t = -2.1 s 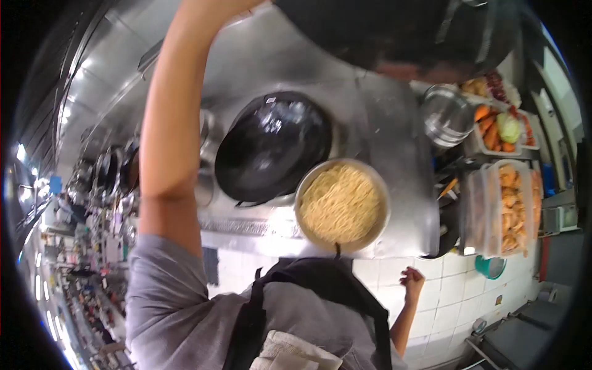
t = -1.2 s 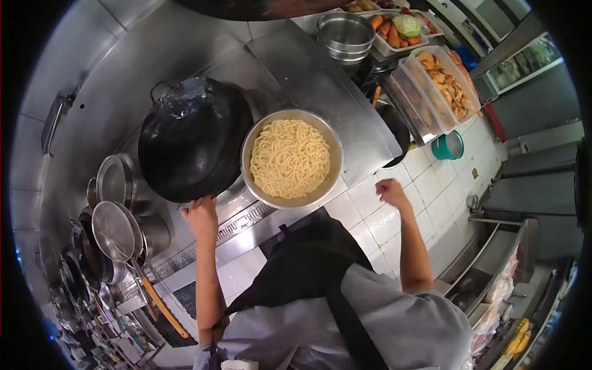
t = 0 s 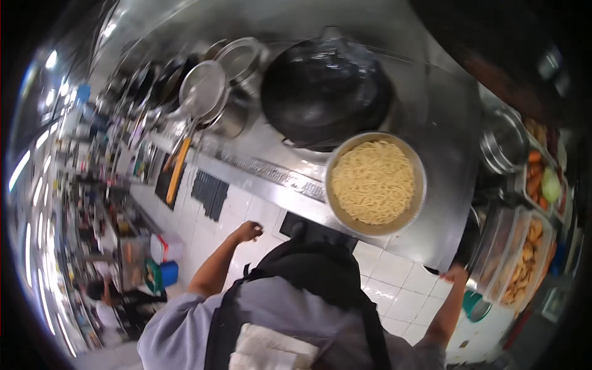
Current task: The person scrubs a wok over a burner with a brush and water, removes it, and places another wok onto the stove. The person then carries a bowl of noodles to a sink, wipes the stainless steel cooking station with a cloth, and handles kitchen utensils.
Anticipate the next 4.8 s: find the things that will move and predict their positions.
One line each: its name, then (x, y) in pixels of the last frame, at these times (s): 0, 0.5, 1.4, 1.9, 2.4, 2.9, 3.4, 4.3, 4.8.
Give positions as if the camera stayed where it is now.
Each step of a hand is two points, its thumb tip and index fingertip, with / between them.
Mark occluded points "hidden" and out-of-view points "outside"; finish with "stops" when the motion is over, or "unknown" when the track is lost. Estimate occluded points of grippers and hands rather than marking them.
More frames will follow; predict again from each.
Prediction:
steel ladle with wooden handle: (470, 252) (450, 287) (223, 70) (181, 65) (222, 56) (227, 72) (224, 66) (264, 14) (402, 66)
left hand: (261, 233)/(261, 230) (261, 233)/(262, 235) (231, 253)/(233, 253) (231, 242)/(234, 242) (237, 256)/(237, 258) (223, 229)/(225, 230) (231, 243)/(233, 243) (236, 240)/(238, 240) (263, 253)/(264, 255)
right hand: (442, 273)/(445, 273) (425, 339)/(437, 332) (226, 70)/(227, 71) (185, 60)/(187, 60) (233, 61)/(234, 59) (237, 76)/(241, 77) (236, 75)/(239, 72) (271, 12)/(269, 19) (413, 92)/(415, 95)

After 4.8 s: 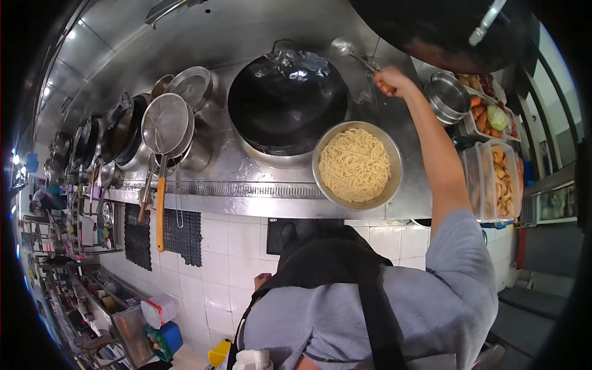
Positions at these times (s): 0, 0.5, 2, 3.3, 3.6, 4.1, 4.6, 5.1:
steel ladle with wooden handle: (363, 61) (437, 155) hidden hidden hidden hidden hidden hidden
gray and beige wiping cloth: (144, 197) (144, 197) (144, 197) (146, 195) (142, 190) (120, 195) (112, 203) (139, 234)
left hand: (269, 274)/(271, 275) (276, 265)/(277, 267) (254, 339)/(256, 337) (181, 302)/(183, 301) (145, 291)/(147, 291) (140, 284)/(143, 284) (124, 265)/(126, 266) (127, 249)/(128, 250)
right hand: (376, 79)/(378, 81) (443, 212)/(447, 198) (255, 260)/(252, 255) (144, 201)/(145, 196) (137, 188)/(139, 188) (120, 203)/(114, 196) (112, 206)/(110, 207) (138, 236)/(138, 230)

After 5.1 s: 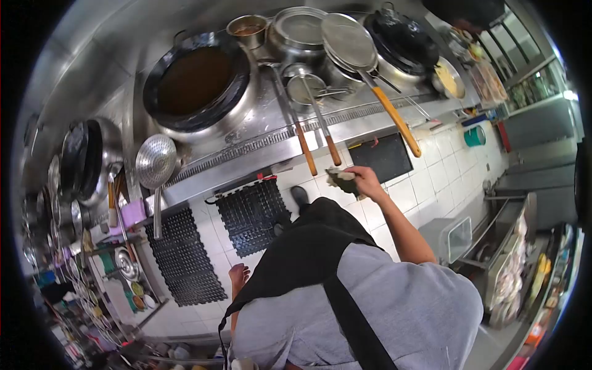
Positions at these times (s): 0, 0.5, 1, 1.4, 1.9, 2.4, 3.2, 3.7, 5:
gray and beige wiping cloth: (343, 180) (342, 129) (428, 107) (400, 158) (312, 131) (298, 145) hidden hidden hidden
wok spatula with wooden handle: (293, 118) (293, 118) (293, 118) (293, 118) (273, 101) (289, 121) hidden hidden hidden
left hand: (243, 265)/(245, 265) (277, 240)/(279, 243) (307, 215)/(306, 221) (314, 176)/(310, 175) (275, 150)/(278, 150) (307, 173)/(304, 169) (451, 152)/(452, 147) (453, 116)/(452, 116) (445, 90)/(445, 92)
right hand: (355, 177)/(345, 171) (352, 140)/(346, 130) (429, 112)/(429, 106) (404, 155)/(402, 153) (333, 144)/(324, 132) (362, 207)/(360, 202) (424, 194)/(421, 193) (428, 226)/(425, 226) (474, 99)/(470, 103)

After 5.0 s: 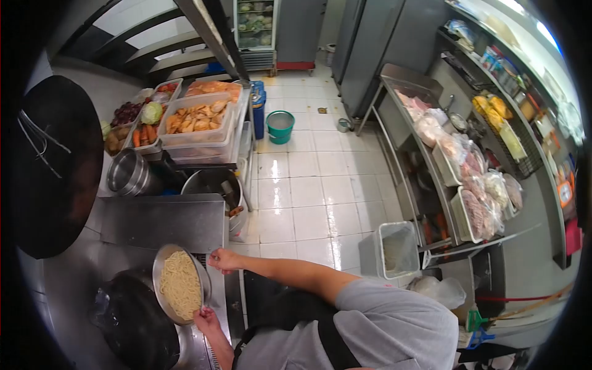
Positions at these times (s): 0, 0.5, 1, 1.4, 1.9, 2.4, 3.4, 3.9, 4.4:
metal bowl of noodles: (180, 284) (203, 300) (255, 276) (396, 312) outside outside hidden hidden hidden
left hand: (195, 309)/(197, 312) (221, 346)/(216, 342) (229, 305)/(227, 298) (377, 307)/(380, 302) outside outside unknown
right hand: (208, 262)/(215, 266) (204, 264)/(201, 257) (293, 265)/(289, 258) (403, 332)/(403, 331) outside unknown

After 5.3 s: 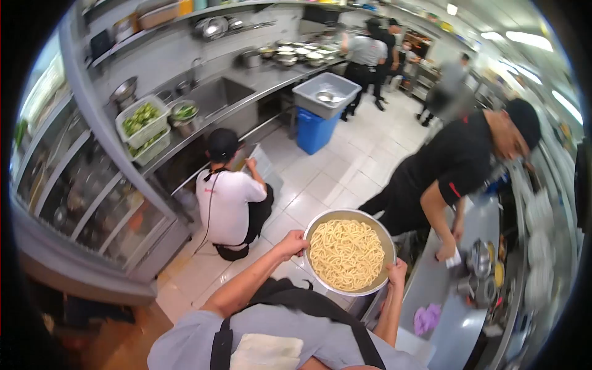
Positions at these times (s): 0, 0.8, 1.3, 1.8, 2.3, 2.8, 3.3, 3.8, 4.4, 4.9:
metal bowl of noodles: (349, 252) (354, 137) (317, 98) (273, 83) (232, 88) (223, 115) (220, 110) (220, 93) (224, 106) (225, 112)
left hand: (310, 246)/(310, 244) (331, 135)/(331, 135) (300, 105)/(297, 105) (261, 93)/(258, 94) (227, 103)/(224, 103) (223, 122)/(221, 122) (225, 123)/(222, 126) (249, 104)/(245, 107) (307, 165)/(307, 169) (322, 188)/(321, 192)
right hand: (387, 266)/(386, 260) (381, 153)/(378, 150) (338, 103)/(335, 102) (290, 81)/(287, 81) (241, 84)/(238, 85) (231, 115)/(229, 116) (211, 97)/(211, 96) (202, 88)/(201, 87) (237, 99)/(234, 99) (237, 99)/(234, 100)

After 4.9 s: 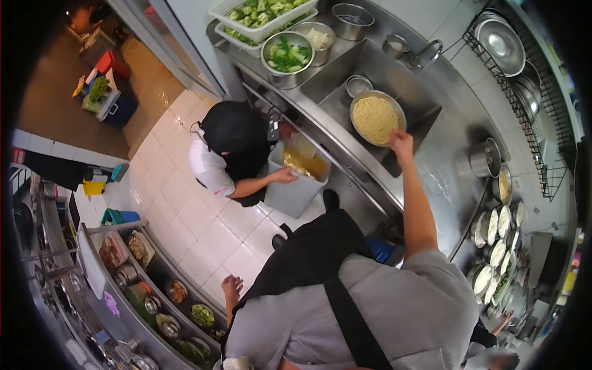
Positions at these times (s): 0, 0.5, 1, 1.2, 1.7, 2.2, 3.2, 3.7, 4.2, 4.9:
left hand: (233, 277)/(233, 274) (270, 280)/(269, 277) (269, 258)/(266, 255) (264, 266)/(264, 264) (229, 287)/(230, 285) (223, 297)/(225, 296) (202, 286)/(203, 283) (200, 286)/(201, 286) (164, 270)/(174, 271) (110, 301)/(109, 304)
right hand: (394, 134)/(394, 129) (427, 72)/(421, 69) (415, 80)/(412, 81) (415, 81)/(409, 79) (356, 162)/(368, 154) (348, 171)/(360, 150) (324, 216)/(327, 214) (251, 220)/(254, 223) (185, 176)/(188, 178) (124, 182)/(126, 183)

